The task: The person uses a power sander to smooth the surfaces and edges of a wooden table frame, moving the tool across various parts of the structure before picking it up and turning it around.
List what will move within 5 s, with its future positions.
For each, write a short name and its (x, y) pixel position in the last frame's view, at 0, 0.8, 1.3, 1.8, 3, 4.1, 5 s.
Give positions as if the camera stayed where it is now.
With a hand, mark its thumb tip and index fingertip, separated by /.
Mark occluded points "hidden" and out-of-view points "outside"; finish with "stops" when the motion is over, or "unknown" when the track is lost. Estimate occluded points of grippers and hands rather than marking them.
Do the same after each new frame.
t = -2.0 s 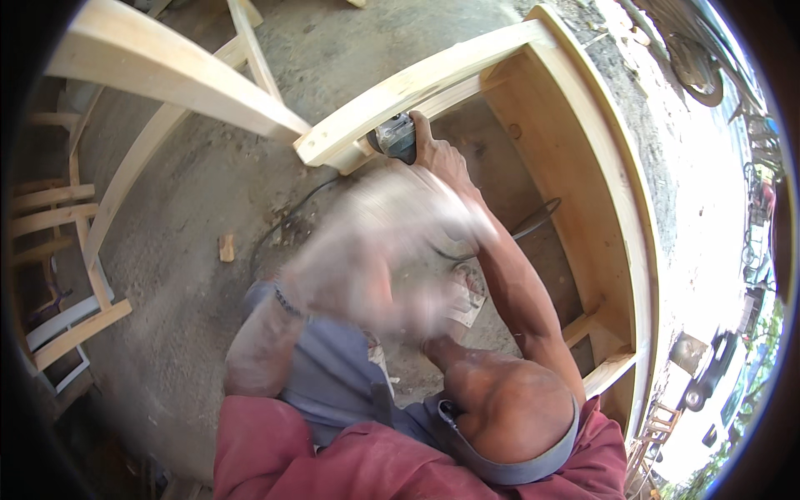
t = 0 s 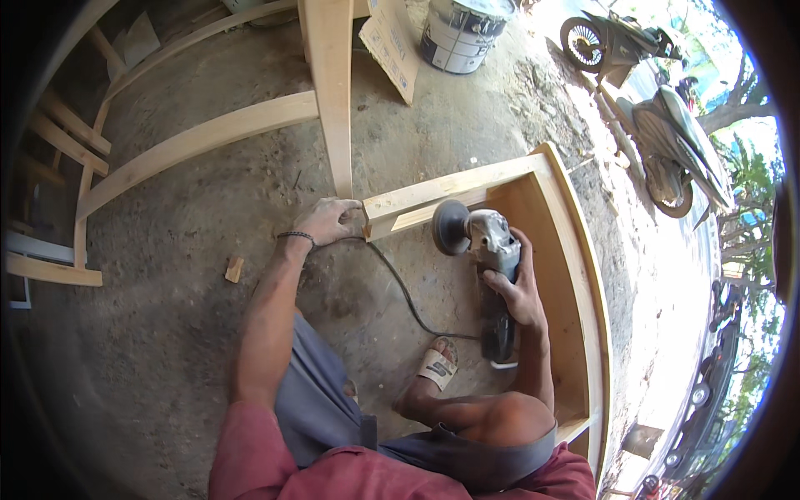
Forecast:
angle grinder with sanding disc: (492, 247) (438, 190) (414, 205) (465, 186) (525, 176) (558, 170) (563, 179)
left hand: (352, 230)/(357, 203) (363, 231)/(373, 205) (358, 239)/(372, 206) (359, 239)/(370, 205) (391, 210)/(369, 193) (391, 218)/(383, 196) (389, 219)/(380, 198)
right hand: (484, 278)/(508, 231) (431, 212)/(454, 160) (409, 232)/(431, 174) (456, 209)/(480, 163) (513, 190)/(540, 160) (545, 170)/(569, 160) (551, 182)/(576, 173)

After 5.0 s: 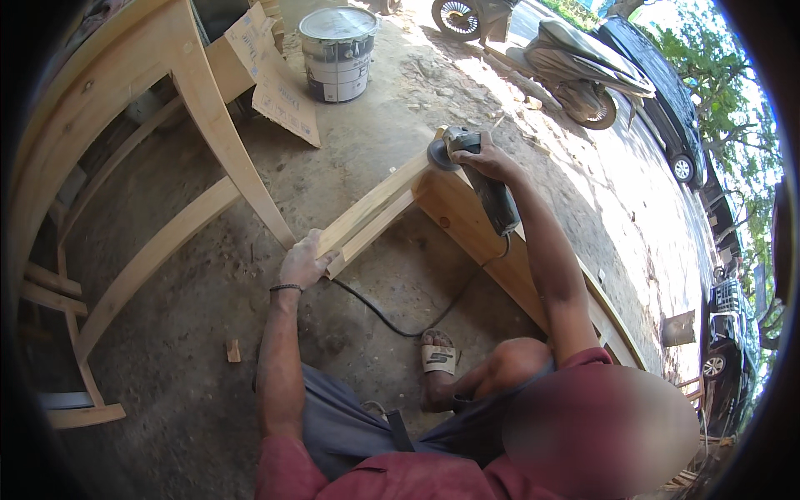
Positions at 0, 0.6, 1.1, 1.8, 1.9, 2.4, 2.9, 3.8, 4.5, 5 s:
angle grinder with sanding disc: (468, 150) (450, 155) (382, 202) (448, 153) (452, 152) (468, 153) (483, 163) (423, 172) (339, 269) (384, 241)
left hand: (336, 252)/(321, 238) (337, 252)/(320, 240) (334, 258)/(318, 245) (335, 256)/(322, 245) (335, 257)/(320, 246) (334, 257)/(321, 245) (334, 258)/(319, 247) (327, 268)/(316, 249) (280, 293)/(276, 286) (304, 281)/(299, 277)
right hand: (456, 158)/(478, 139) (437, 165)/(458, 142) (380, 225)/(397, 182) (437, 169)/(458, 140) (440, 167)/(462, 140) (455, 163)/(476, 140) (471, 175)/(492, 148) (417, 193)/(435, 155) (353, 298)/(351, 245) (385, 273)/(397, 224)

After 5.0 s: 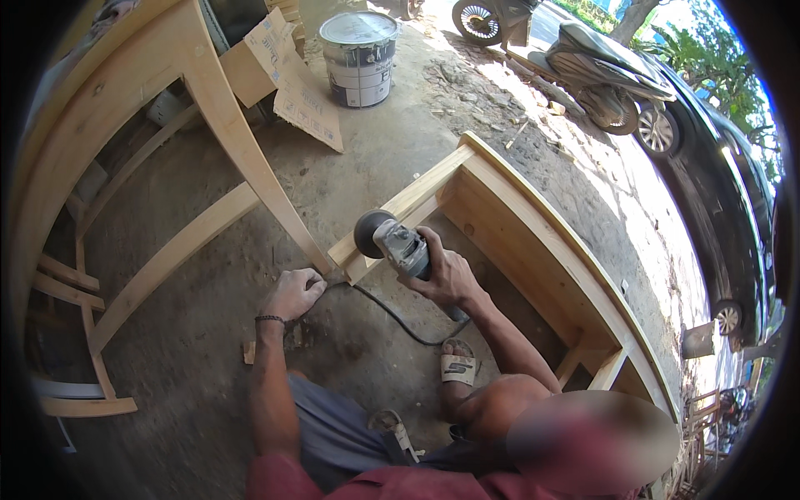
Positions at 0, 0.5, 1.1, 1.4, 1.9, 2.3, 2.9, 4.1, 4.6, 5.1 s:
angle grinder with sanding disc: (405, 247) (468, 188) (472, 196) (486, 232) (505, 217) (499, 201) (531, 236) (527, 233) (520, 225) (565, 279)
left hand: (323, 286)/(318, 282) (370, 247)/(360, 217) (367, 229)/(349, 222) (383, 210)/(368, 210) (392, 194)/(380, 213) (384, 200)/(371, 221) (384, 196)/(367, 215) (373, 198)/(351, 214) (401, 185)/(384, 188) (573, 279)/(545, 288)
right hand: (406, 280)/(419, 230) (459, 207)/(482, 175) (464, 214)/(480, 186) (480, 249)/(491, 225) (496, 235)/(522, 214) (490, 216)/(517, 202) (517, 243)/(550, 239) (512, 233)/(543, 239) (506, 231)/(538, 234) (559, 278)/(583, 289)

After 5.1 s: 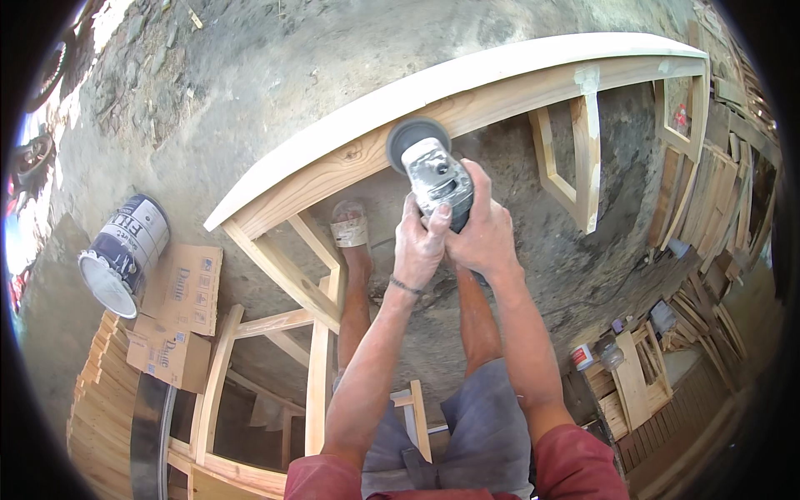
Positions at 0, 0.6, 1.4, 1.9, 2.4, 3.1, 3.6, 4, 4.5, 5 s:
angle grinder with sanding disc: (439, 182) (358, 221) (475, 170) (356, 208) (422, 176) (470, 156) (543, 142) (429, 181) (509, 142) (574, 127)
left hand: (448, 204)/(432, 186) (371, 247)/(378, 210) (490, 198)/(474, 173) (364, 231)/(378, 196) (441, 199)/(437, 172) (496, 175)/(487, 157) (559, 166)/(532, 154) (448, 201)/(443, 172) (534, 161)/(519, 148) (597, 148)/(572, 137)
right hand: (434, 213)/(470, 160) (369, 253)/(385, 194) (467, 203)/(505, 155) (376, 241)/(386, 180) (433, 212)/(451, 147) (481, 191)/(500, 132) (530, 173)/(565, 134) (444, 213)/(466, 157) (513, 177)/(537, 126) (569, 155)/(596, 121)

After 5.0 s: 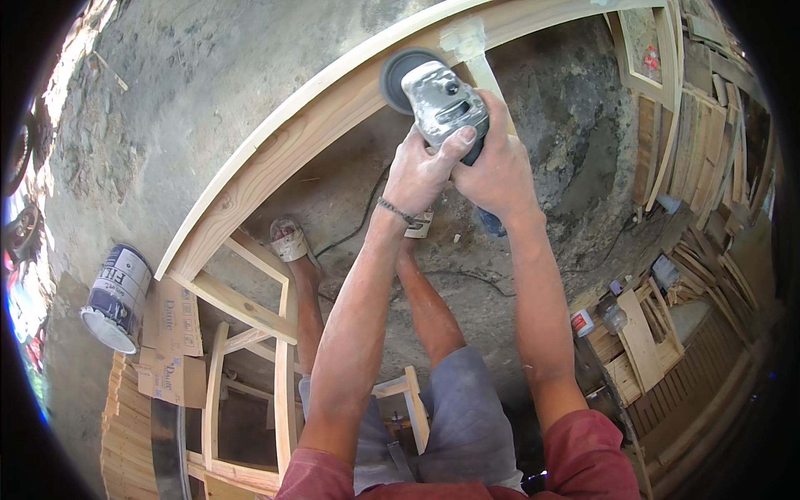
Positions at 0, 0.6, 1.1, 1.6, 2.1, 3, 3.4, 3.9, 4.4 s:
angle grinder with sanding disc: (446, 109) (383, 139) (448, 93) (514, 64) (442, 108) (501, 142) (486, 101) (490, 106) (492, 100)
left hand: (472, 132)/(458, 118) (410, 155)/(410, 132) (485, 108)/(472, 97) (541, 83)/(517, 83) (476, 125)/(463, 110) (513, 173)/(481, 155) (494, 125)/(466, 123) (499, 122)/(467, 123) (501, 120)/(467, 120)
right hand: (443, 147)/(480, 92) (397, 177)/(419, 108) (463, 133)/(481, 70) (511, 100)/(540, 57) (450, 150)/(476, 93) (474, 165)/(526, 157) (460, 122)/(518, 120) (453, 122)/(517, 123) (459, 115)/(517, 118)

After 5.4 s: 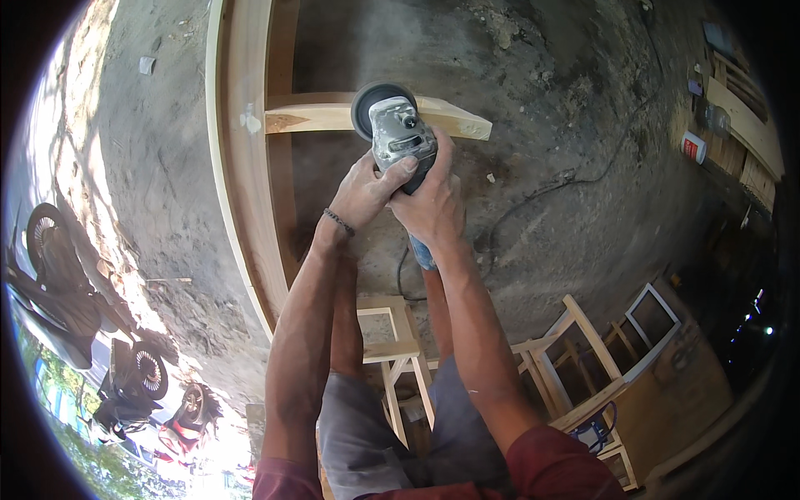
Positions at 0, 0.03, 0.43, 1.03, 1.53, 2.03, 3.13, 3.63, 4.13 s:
angle grinder with sanding disc: (401, 137) (410, 138) (469, 157) (477, 155) (321, 149) (433, 148) (290, 138) (277, 140) (281, 132)
left hand: (411, 160)/(412, 152) (419, 162)/(418, 153) (483, 184)/(467, 167) (489, 180)/(467, 167) (328, 172)/(342, 165) (278, 177)/(252, 163) (233, 181)/(242, 185) stops
right hand: (384, 177)/(434, 127) (391, 178)/(441, 129) (449, 192)/(495, 151) (454, 191)/(503, 154) (318, 195)/(356, 133) (410, 180)/(464, 138) (275, 179)/(323, 120) (267, 182)/(312, 119) (265, 172)/(311, 112)

